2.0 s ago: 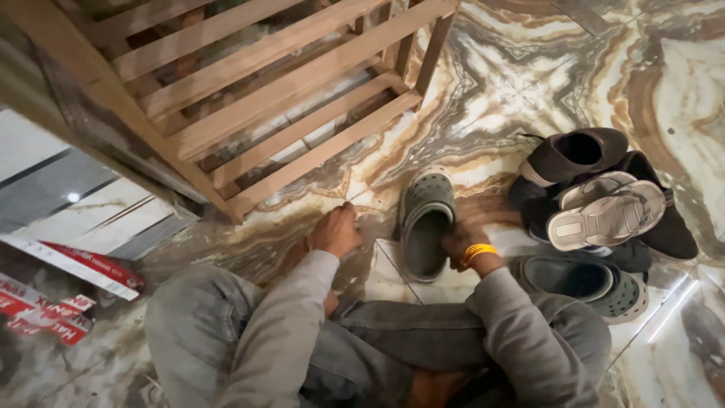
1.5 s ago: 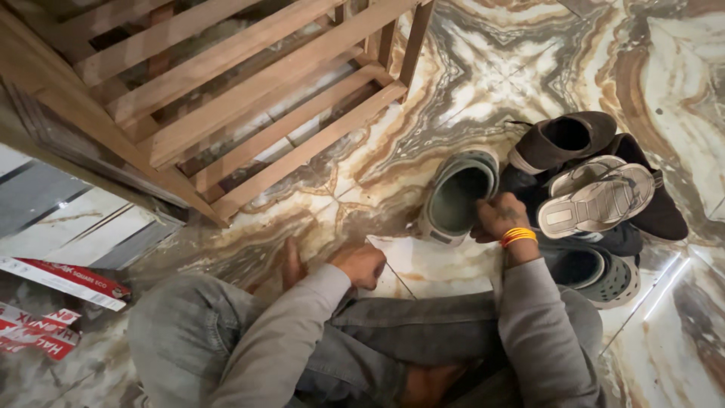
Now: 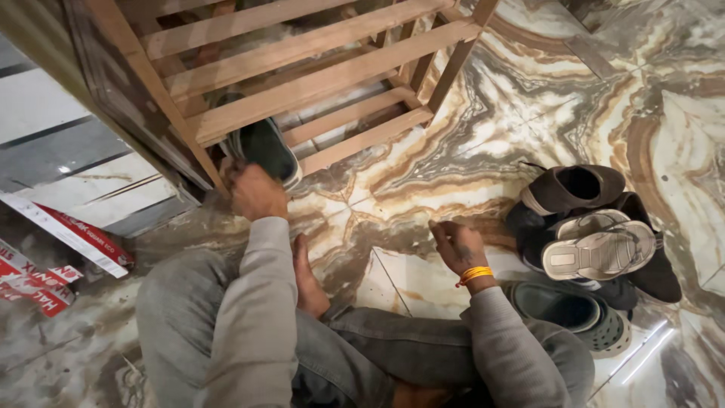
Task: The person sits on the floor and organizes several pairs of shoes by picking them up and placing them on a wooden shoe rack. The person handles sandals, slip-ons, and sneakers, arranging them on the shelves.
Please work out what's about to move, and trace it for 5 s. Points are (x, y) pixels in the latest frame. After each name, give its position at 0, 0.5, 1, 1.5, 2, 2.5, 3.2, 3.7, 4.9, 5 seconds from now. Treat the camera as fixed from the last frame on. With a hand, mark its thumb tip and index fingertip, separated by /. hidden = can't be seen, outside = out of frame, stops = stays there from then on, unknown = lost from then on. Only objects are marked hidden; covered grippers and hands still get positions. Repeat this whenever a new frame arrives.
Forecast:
green clog with pale sole: (258, 138) (255, 138) (251, 139) (243, 135) (246, 133) (247, 143) stops
left hand: (275, 178)/(254, 169) (295, 185)/(287, 185) (278, 181)/(272, 181) (274, 176)/(269, 173) (275, 177)/(278, 172) (279, 175)/(283, 172) (422, 255)/(420, 245) (473, 292)/(467, 286) (460, 301)/(449, 295) (459, 300)/(449, 295)
right hand: (431, 225)/(434, 231) (362, 298)/(354, 292) (374, 315)/(354, 306) (368, 306)/(362, 300) (366, 283)/(358, 277) (314, 231)/(311, 222) (319, 232)/(313, 224) (320, 225)/(313, 217) (323, 239)/(315, 233) (323, 239)/(315, 234)

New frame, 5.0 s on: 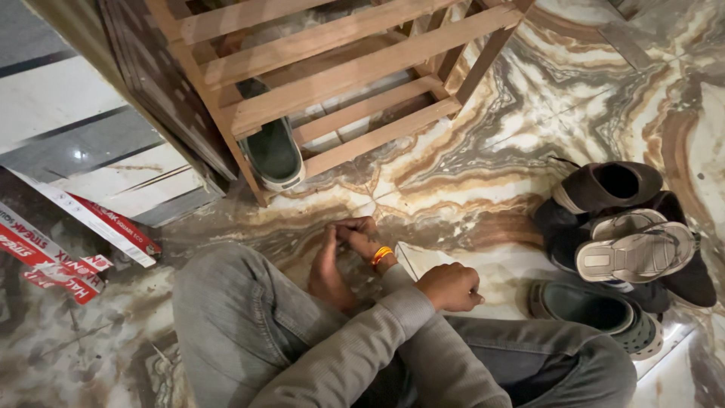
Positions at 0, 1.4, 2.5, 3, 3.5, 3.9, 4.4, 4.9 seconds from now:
beige flip-flop: (636, 254) (636, 254) (622, 253) (562, 211) (485, 253) stops
beige flip-flop: (626, 224) (626, 224) (626, 224) (626, 224) (626, 224) (636, 237) (661, 250) (514, 218)
left hand: (479, 303)/(468, 297) (447, 237)/(447, 226) (444, 261)/(441, 253) (438, 233)/(437, 225) (437, 240)/(435, 233) (439, 253)/(435, 244) (477, 269)/(486, 247) (437, 222)/(435, 219)
right hand: (339, 234)/(330, 229) (453, 280)/(456, 273) (646, 258)/(670, 267) (569, 220)/(589, 207) (602, 211)/(607, 214) (628, 215)/(645, 208) (696, 234)/(689, 236) (505, 215)/(508, 207)

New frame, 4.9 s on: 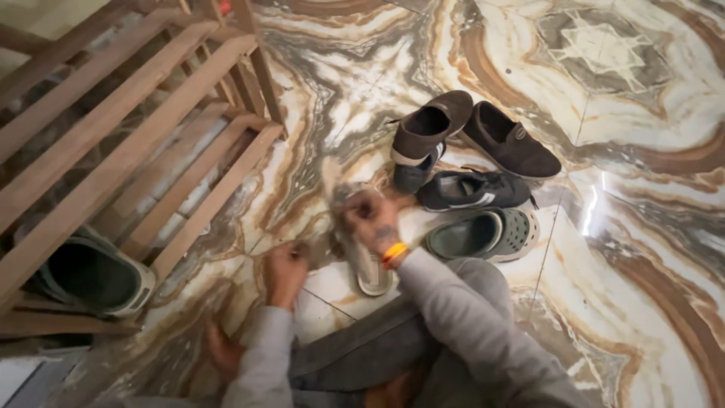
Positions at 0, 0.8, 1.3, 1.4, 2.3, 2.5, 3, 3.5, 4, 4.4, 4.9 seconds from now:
green clog with pale sole: (481, 236) (484, 231) (402, 215) (381, 235) (272, 193) (191, 208) (129, 215) (128, 210) (125, 219) (128, 225) (128, 225)
beige flip-flop: (347, 215) (274, 251) (261, 260) stops
left hand: (306, 249)/(306, 246) (296, 274)/(294, 269) (298, 255)/(296, 247) (308, 247)/(305, 239) (258, 219)/(254, 226) (176, 227)/(172, 228) (187, 221)/(158, 208) (179, 233)/(179, 228) (176, 228)/(170, 226) (192, 221)/(186, 219) (283, 256)/(265, 253)
right hand: (346, 213)/(345, 205) (475, 207)/(491, 196) (416, 207)/(434, 200) (391, 218)/(405, 208) (369, 209)/(375, 192) (359, 221)/(364, 208) (349, 245)/(353, 230) (349, 253)/(354, 241) (349, 256)/(351, 243) (356, 263)/(358, 253) (359, 271)/(367, 265)

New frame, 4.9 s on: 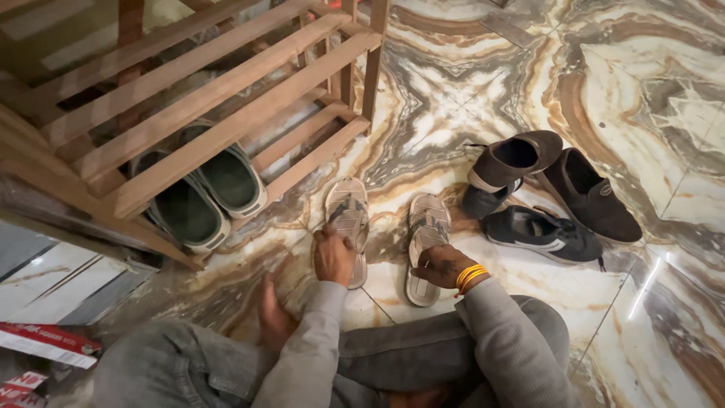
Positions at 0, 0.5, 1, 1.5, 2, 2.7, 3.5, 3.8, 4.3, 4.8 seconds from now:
beige flip-flop: (427, 249) (427, 249) (427, 249) (427, 249) (427, 249) (431, 251) (406, 214) (350, 146) (307, 117) (326, 126)
beige flip-flop: (347, 231) (349, 231) (360, 205) (302, 140) (289, 144) stops
left hand: (347, 238)/(331, 230) (335, 234)/(328, 238) (338, 213)/(335, 215) (288, 151)/(285, 155) (344, 199)/(343, 195) (419, 254)/(412, 259) (365, 269)/(351, 254) (364, 272)/(354, 254) (311, 284)/(300, 271) (379, 271)/(372, 263)
right hand: (414, 272)/(422, 269) (415, 272)/(422, 270) (415, 273)/(422, 270) (416, 276)/(422, 275) (415, 275)/(427, 275) (420, 284)/(432, 283) (398, 227)/(405, 225) (352, 165)/(354, 164) (310, 115)/(306, 105) (374, 271)/(379, 262)

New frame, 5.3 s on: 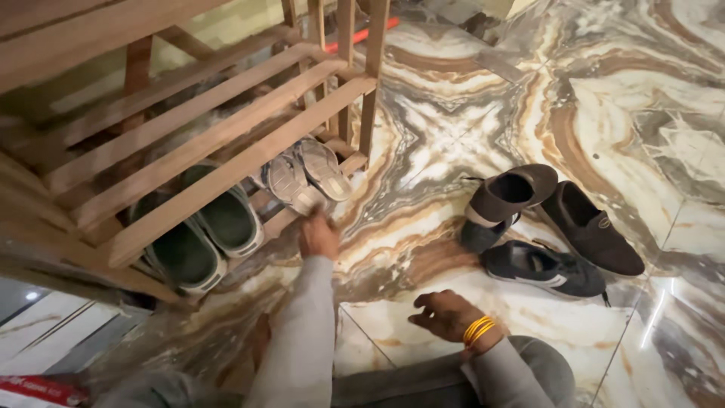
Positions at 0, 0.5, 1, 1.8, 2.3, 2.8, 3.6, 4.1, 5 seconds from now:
green clog with pale sole: (177, 244) (177, 244) (177, 244) (177, 244) (177, 244) (177, 244) (155, 255) (157, 250) (170, 255)
green clog with pale sole: (221, 212) (221, 212) (221, 212) (221, 212) (221, 212) (221, 212) (209, 222) stops
beige flip-flop: (289, 184) (283, 196) (278, 194) (287, 183) stops
left hand: (335, 224)/(327, 221) (294, 198)/(285, 196) (307, 182)/(282, 156) (293, 156)/(286, 153) (298, 165)/(291, 161) (279, 172)/(274, 169) (185, 222)/(163, 221) (189, 225)/(173, 225) (197, 232)/(189, 236)
right hand: (413, 319)/(419, 306) (409, 320)/(414, 309) (403, 324)/(408, 312) (397, 326)/(404, 317) (395, 326)/(402, 317) (393, 325)/(400, 315) (388, 332)/(396, 321) stops

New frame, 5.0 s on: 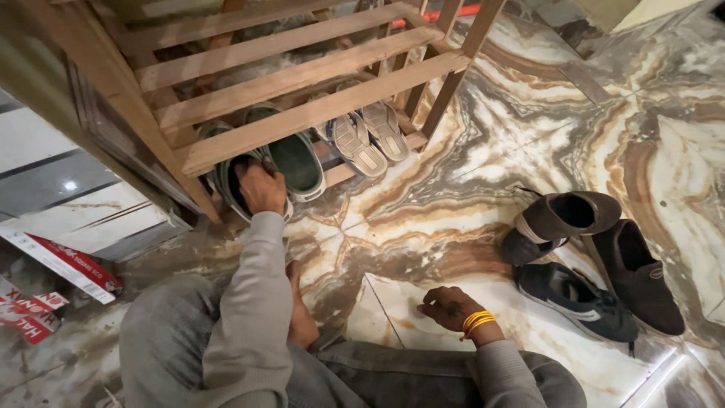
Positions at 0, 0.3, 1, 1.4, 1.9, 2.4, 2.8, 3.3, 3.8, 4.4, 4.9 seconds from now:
dark brown slip-on loafer: (569, 215) (569, 215) (569, 215) (569, 215) (569, 215) (569, 215) (569, 215) (580, 214) (513, 211) (393, 237) (388, 226)
left hand: (272, 162)/(263, 164) (272, 163)/(262, 162) (278, 163)/(255, 164) (280, 159)/(259, 163) (381, 239)/(380, 238) (347, 279)/(347, 272) (359, 280)/(361, 269) (379, 293)/(373, 284) (388, 272)/(389, 254) (404, 307)/(395, 273) (381, 271)/(376, 254)
right hand: (420, 309)/(428, 306) (419, 309)/(428, 306) (419, 309)/(427, 305) (421, 308)/(429, 305) (421, 309)/(428, 306) (435, 312)/(441, 304) (525, 254)/(541, 244) (538, 228)/(571, 216) (488, 245)/(505, 243) (435, 290)/(432, 281) (476, 283)/(482, 282)

